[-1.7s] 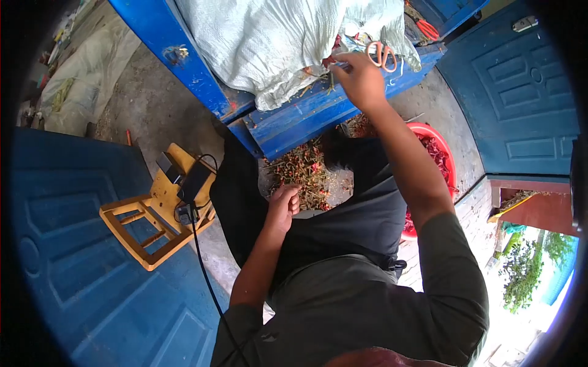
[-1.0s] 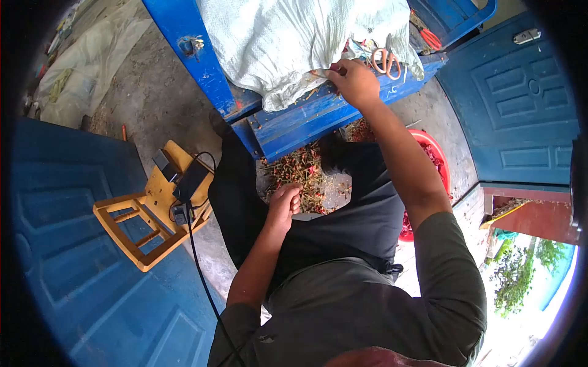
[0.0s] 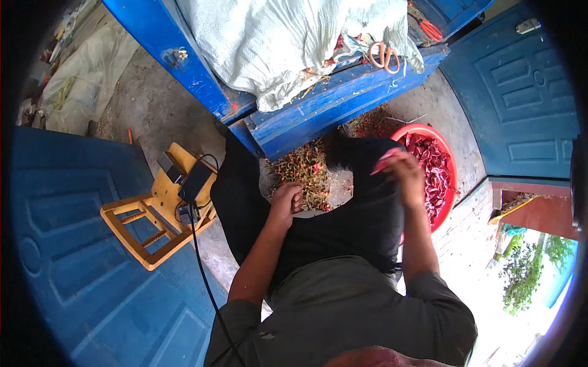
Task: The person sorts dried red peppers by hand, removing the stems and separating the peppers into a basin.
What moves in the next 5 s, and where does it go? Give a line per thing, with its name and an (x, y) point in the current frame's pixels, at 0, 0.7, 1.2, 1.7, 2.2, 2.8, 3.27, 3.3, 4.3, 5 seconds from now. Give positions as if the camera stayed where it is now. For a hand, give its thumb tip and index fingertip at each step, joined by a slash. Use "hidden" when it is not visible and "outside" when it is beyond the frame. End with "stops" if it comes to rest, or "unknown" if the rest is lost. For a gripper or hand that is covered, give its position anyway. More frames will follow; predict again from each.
dried red pepper: hidden hidden (334, 67) (336, 75) (351, 103) (297, 217) (292, 208) (293, 208) (297, 199) (296, 203)
right hand: (392, 160)/(391, 157) (333, 55)/(336, 47) (339, 79)/(343, 69) (339, 83)/(343, 81) (354, 109)/(358, 106) (305, 213)/(304, 203) (293, 200)/(299, 190) (293, 198)/(300, 188) (304, 186)/(302, 183) (303, 188)/(300, 187)

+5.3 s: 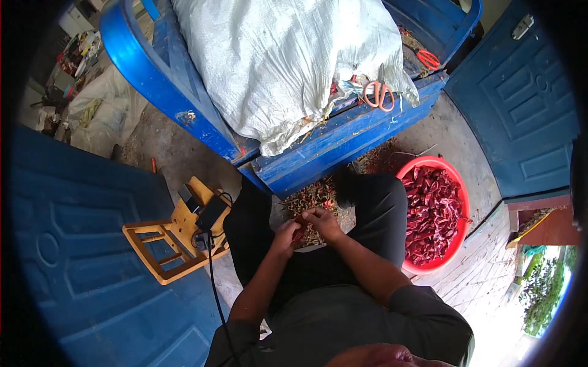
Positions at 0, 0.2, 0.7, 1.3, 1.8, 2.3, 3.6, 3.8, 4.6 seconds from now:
dried red pepper: (299, 232) (300, 231) (317, 213) (299, 221) (398, 199) hidden hidden hidden hidden
dried red pepper: hidden hidden hidden hidden hidden hidden (332, 90) (332, 90) (387, 133)
left hand: (298, 224)/(302, 221) (299, 224)/(303, 222) (312, 214)/(316, 215) (296, 221)/(301, 219) (305, 227)/(308, 226) (297, 225)/(300, 224) (307, 225)/(310, 223) stops
right hand: (305, 215)/(303, 217) (308, 213)/(305, 216) (324, 200)/(316, 204) (324, 214)/(324, 202) (416, 194)/(418, 185) (341, 108)/(346, 96) (430, 177)/(436, 167) (367, 120)/(369, 110) (397, 137)/(395, 135)

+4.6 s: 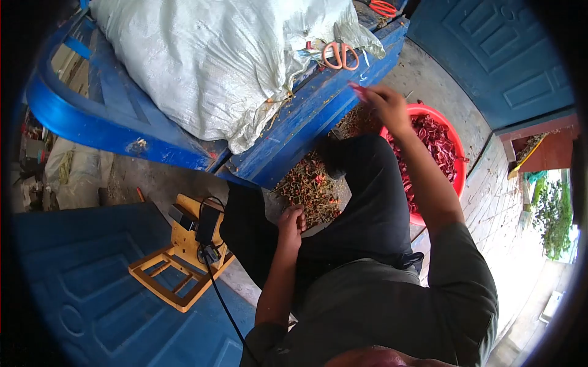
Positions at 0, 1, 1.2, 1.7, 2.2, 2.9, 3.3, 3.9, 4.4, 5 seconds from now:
white woven sack: (211, 61) (209, 78) (214, 70) stops
dried red pepper: hidden hidden hidden hidden (276, 58) (306, 239) (298, 239) (298, 224) (299, 219) (307, 202)
left hand: (300, 210)/(302, 207) (294, 208)/(296, 206) (294, 208)/(296, 206) (294, 210)/(297, 207) (295, 210)/(298, 208) (299, 212)/(302, 209) (290, 213)/(297, 211) (294, 211)/(299, 211) (295, 210)/(300, 208) (305, 196)/(308, 197)
right hand: (371, 94)/(367, 92) (227, 54)/(226, 53) (253, 72)/(254, 66) (251, 74)/(264, 67) (274, 62)/(273, 55) (317, 235)/(308, 235) (302, 237)/(297, 230) (301, 210)/(304, 207) (302, 207)/(299, 200) (309, 181)/(308, 186)

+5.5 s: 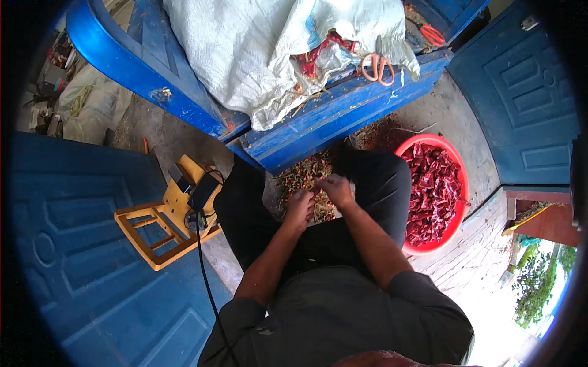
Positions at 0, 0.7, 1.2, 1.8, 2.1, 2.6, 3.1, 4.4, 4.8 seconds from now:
dried red pepper: (311, 197) (290, 199) (369, 176) hidden hidden hidden hidden hidden hidden
dried red pepper: hidden hidden hidden (304, 65) (304, 62) (298, 220) hidden (294, 210) (303, 192)
left hand: (310, 193)/(314, 193) (285, 201)/(289, 198) (295, 205)/(298, 203) (291, 200)/(294, 198) (285, 199)/(287, 196) (294, 202)/(297, 199) (287, 199)/(297, 197) (289, 193)/(295, 195) (298, 189)/(302, 190)
right hand: (319, 180)/(321, 188) (313, 201)/(317, 182) (381, 178)/(382, 172) (345, 95)/(348, 88) (294, 68)/(307, 65) (304, 216)/(300, 213) (297, 205)/(301, 201) (295, 190)/(301, 193) (310, 177)/(304, 185)

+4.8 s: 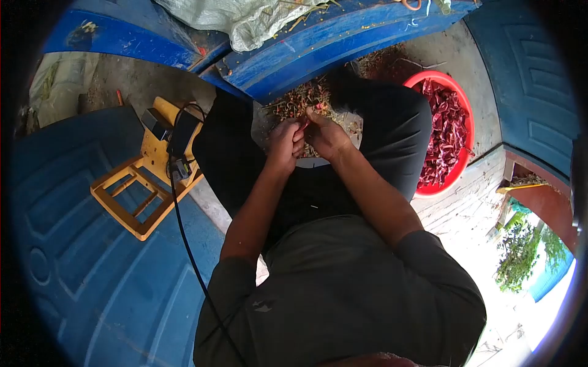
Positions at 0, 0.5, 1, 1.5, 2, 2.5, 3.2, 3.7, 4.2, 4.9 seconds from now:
dried red pepper: (302, 127) (306, 121) (293, 123) (453, 123) hidden hidden hidden hidden hidden hidden
dried red pepper: hidden hidden hidden hidden outside outside (458, 91) hidden hidden hidden
dried red pepper: hidden hidden hidden hidden hidden hidden hidden hidden outside (299, 151)
left hand: (296, 123)/(300, 124) (301, 122)/(307, 121) (287, 125)/(290, 125) (298, 133)/(301, 129) (283, 134)/(285, 130) (287, 130)/(290, 126) (298, 130)/(301, 128) (280, 133)/(284, 130) (291, 133)/(294, 131) (286, 133)/(293, 130)
right hand: (310, 108)/(303, 117) (315, 106)/(319, 111) (305, 121)/(306, 115) (455, 124)/(459, 120) outside outside (460, 94)/(467, 85) outside outside (296, 164)/(290, 150)

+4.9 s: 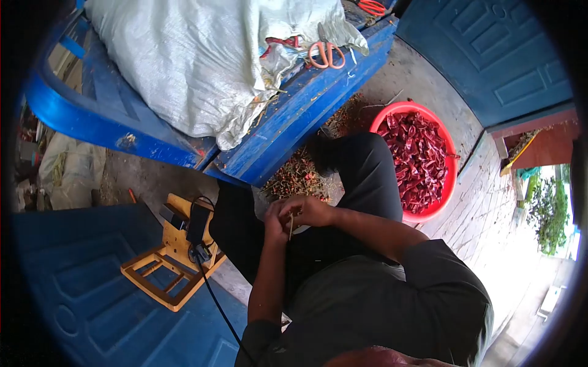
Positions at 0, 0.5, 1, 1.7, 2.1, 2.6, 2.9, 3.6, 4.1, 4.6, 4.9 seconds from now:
dried red pepper: (292, 214) (290, 218) (290, 218) (292, 214) (301, 198) (286, 207) (292, 212) hidden hidden hidden hidden
dried red pepper: hidden hidden hidden hidden hidden hidden hidden hidden (273, 50) (346, 75) (368, 88)
left hand: (279, 203)/(284, 200) (278, 202)/(290, 200) (277, 205)/(287, 204) (286, 202)/(292, 205) (297, 198)/(298, 199) (287, 211)/(290, 207) (290, 208)/(294, 208) (291, 202)/(293, 200) (282, 200)/(285, 199) (289, 204)/(292, 203) (290, 206)/(293, 204)
right hand: (291, 224)/(284, 214) (288, 211)/(286, 203) (288, 209)/(287, 202) (288, 199)/(293, 200) (304, 181)/(300, 187) (304, 189)/(306, 177) (299, 207)/(295, 201) (311, 85)/(310, 71) (272, 65)/(272, 58) (352, 68)/(345, 73) (373, 86)/(364, 84)

